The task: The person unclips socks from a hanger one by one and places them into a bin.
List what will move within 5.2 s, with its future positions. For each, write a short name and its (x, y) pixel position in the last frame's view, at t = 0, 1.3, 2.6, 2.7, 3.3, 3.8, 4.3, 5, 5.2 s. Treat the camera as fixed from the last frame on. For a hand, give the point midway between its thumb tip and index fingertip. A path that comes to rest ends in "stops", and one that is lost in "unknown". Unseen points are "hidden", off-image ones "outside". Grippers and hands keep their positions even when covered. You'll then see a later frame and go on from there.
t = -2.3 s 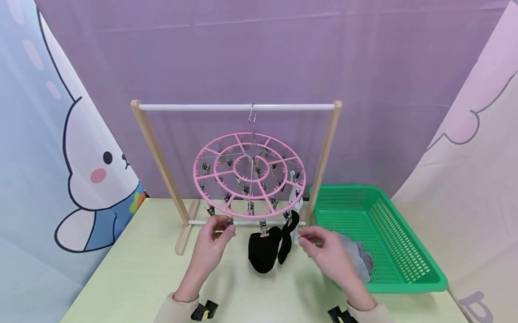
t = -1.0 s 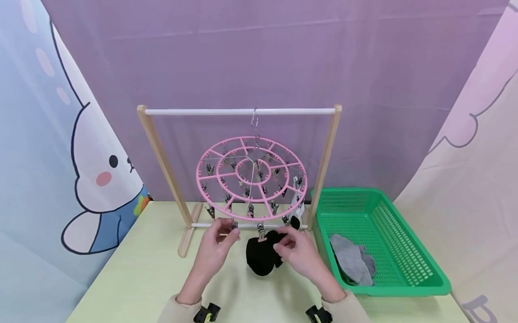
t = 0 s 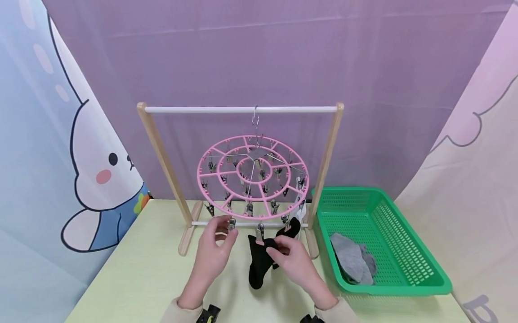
black sock: (259, 261) (259, 270) (279, 272) (282, 270) (304, 252) (344, 233) (381, 219) (391, 234) (389, 239)
left hand: (233, 224) (257, 230) (245, 228) (243, 227) (235, 223) (233, 222) stops
right hand: (265, 249) (262, 255) (282, 258) (285, 255) (310, 236) (341, 219) (368, 206) (372, 220) (363, 228)

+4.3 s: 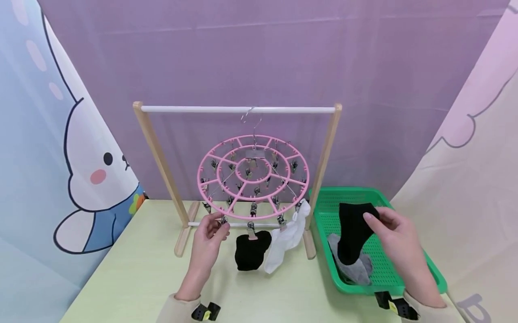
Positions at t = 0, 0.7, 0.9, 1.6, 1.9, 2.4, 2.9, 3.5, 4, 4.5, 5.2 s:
black sock: (354, 230) (374, 246) (372, 252) (367, 271) stops
black sock: (252, 250) (252, 250) (252, 250) (252, 250) (252, 250) (252, 250) (252, 250) (251, 254) (251, 259) (252, 255) (252, 264)
left hand: (224, 219) (223, 221) (223, 221) (223, 221) (223, 221) (223, 222) (223, 223) (224, 223) (226, 223) (219, 220) (248, 227)
right hand: (363, 214) (369, 229) (360, 237) (327, 240) (303, 243) (279, 248) (268, 245) (264, 242) (260, 241) (258, 245) (257, 248)

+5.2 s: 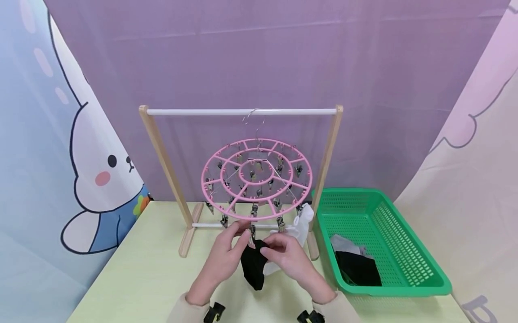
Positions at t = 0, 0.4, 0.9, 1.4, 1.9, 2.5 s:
black sock: (253, 264) (252, 263) (253, 265) (260, 269) (274, 268) (305, 255)
left hand: (250, 227) (256, 231) (254, 236) (250, 232) (244, 229) (237, 224)
right hand: (259, 248) (255, 247) (256, 248) (260, 256) (276, 252) (312, 237)

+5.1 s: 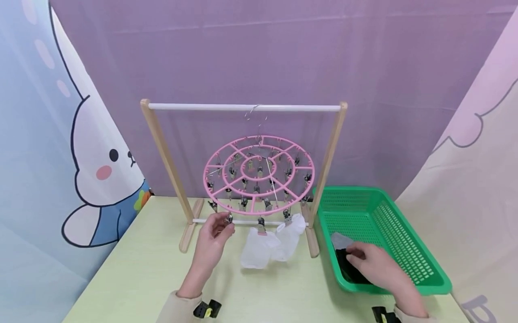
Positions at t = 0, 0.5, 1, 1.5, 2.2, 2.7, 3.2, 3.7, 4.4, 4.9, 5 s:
white sock: (258, 249) (258, 249) (258, 249) (257, 251) (253, 255) (256, 262) (253, 263) (252, 264) (264, 268) (286, 265) (292, 262)
left hand: (230, 221) (230, 220) (231, 220) (229, 221) (235, 226) (254, 225) (256, 227) (256, 229) (247, 224) (242, 222) (241, 222)
right hand: (344, 255) (310, 242) (279, 242) (268, 241) (263, 247) (262, 248) (264, 247) (261, 248) (270, 250) (293, 246) (299, 242)

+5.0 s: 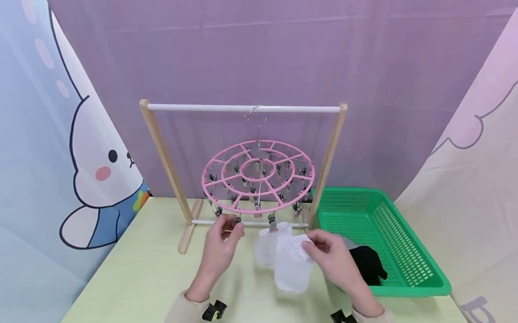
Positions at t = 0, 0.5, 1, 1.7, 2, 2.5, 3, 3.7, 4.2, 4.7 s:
white sock: (293, 264) (323, 242) (351, 224) (389, 235) (360, 246) (359, 250) (372, 255) stops
right hand: (299, 243) (335, 222) (368, 207) (401, 223) (363, 246) (349, 261) (322, 241) (282, 235) (271, 241) (270, 244)

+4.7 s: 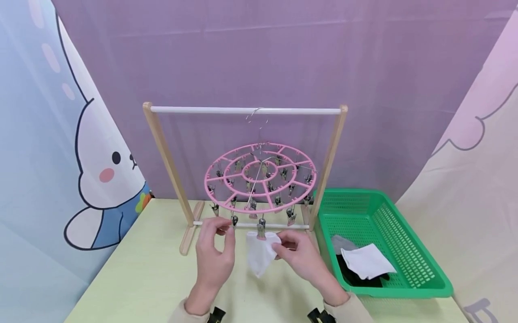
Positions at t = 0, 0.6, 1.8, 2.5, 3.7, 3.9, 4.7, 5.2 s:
white sock: (261, 253) (261, 257) (261, 265) (289, 261) (369, 216) (377, 217) (376, 247) (367, 253)
left hand: (231, 226) (258, 224) (253, 225) (245, 221) (238, 217) stops
right hand: (269, 245) (266, 246) (265, 254) (298, 245) (384, 207) (390, 207) (377, 241) (363, 272)

